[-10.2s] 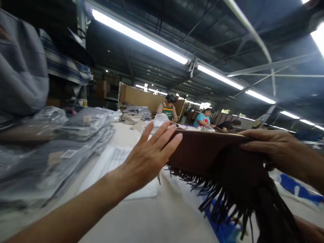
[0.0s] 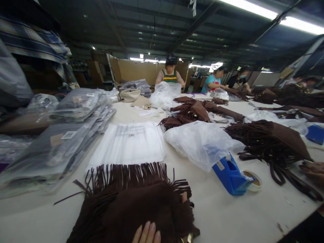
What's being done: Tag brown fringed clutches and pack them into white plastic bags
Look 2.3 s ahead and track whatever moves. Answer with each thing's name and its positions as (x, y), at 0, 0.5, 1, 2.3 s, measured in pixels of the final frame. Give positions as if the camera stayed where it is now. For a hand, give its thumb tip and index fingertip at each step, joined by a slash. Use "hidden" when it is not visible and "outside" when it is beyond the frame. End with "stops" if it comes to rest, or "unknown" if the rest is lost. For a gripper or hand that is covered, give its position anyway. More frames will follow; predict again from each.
brown fringed clutch: (137, 213) (125, 224) (108, 231) (128, 180)
right hand: (167, 203)/(169, 192) (138, 203)/(146, 187) (156, 185)/(158, 176) (149, 168)/(142, 171)

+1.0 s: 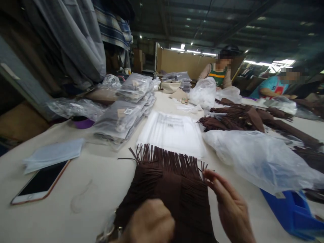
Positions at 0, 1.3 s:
brown fringed clutch: (167, 199) (176, 164)
left hand: (163, 232)/(172, 223) (174, 152)/(177, 163)
right hand: (214, 182)/(209, 174) (195, 162)/(184, 161)

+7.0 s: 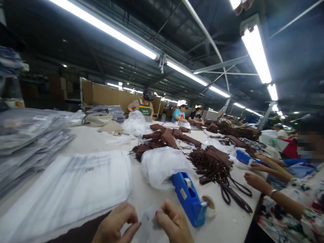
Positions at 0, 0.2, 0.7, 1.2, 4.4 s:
small clear plastic bag: (148, 226) outside outside outside hidden
right hand: (159, 210)/(163, 218) (136, 224)/(141, 233) outside outside unknown

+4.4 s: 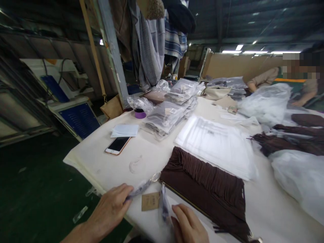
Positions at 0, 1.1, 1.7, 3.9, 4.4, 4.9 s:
brown fringed clutch: (205, 189) (205, 189) (205, 189) (205, 189) (205, 189) (199, 181)
small clear plastic bag: (138, 191) (142, 162) (149, 173) (165, 210) (187, 197) hidden
brown paper hang tag: (150, 201) (150, 201) (150, 201) (150, 201) (150, 201) (192, 189)
left hand: (127, 198)/(133, 196) (134, 162)/(142, 161) (141, 174)/(147, 171) (153, 197)/(165, 198) (173, 193)/(179, 193) (174, 166)/(184, 169)
right hand: (176, 220)/(170, 208) (169, 211)/(164, 194) (176, 203)/(173, 199) unknown

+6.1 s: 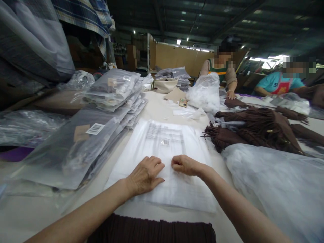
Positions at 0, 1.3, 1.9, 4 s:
white plastic bag with barcode: (163, 161) (164, 161) (159, 171) hidden
left hand: (161, 179)/(162, 170) (110, 165)/(117, 171) (108, 183)/(103, 179) unknown
right hand: (176, 168)/(174, 171) (211, 185)/(205, 186) (215, 204)/(216, 198) unknown

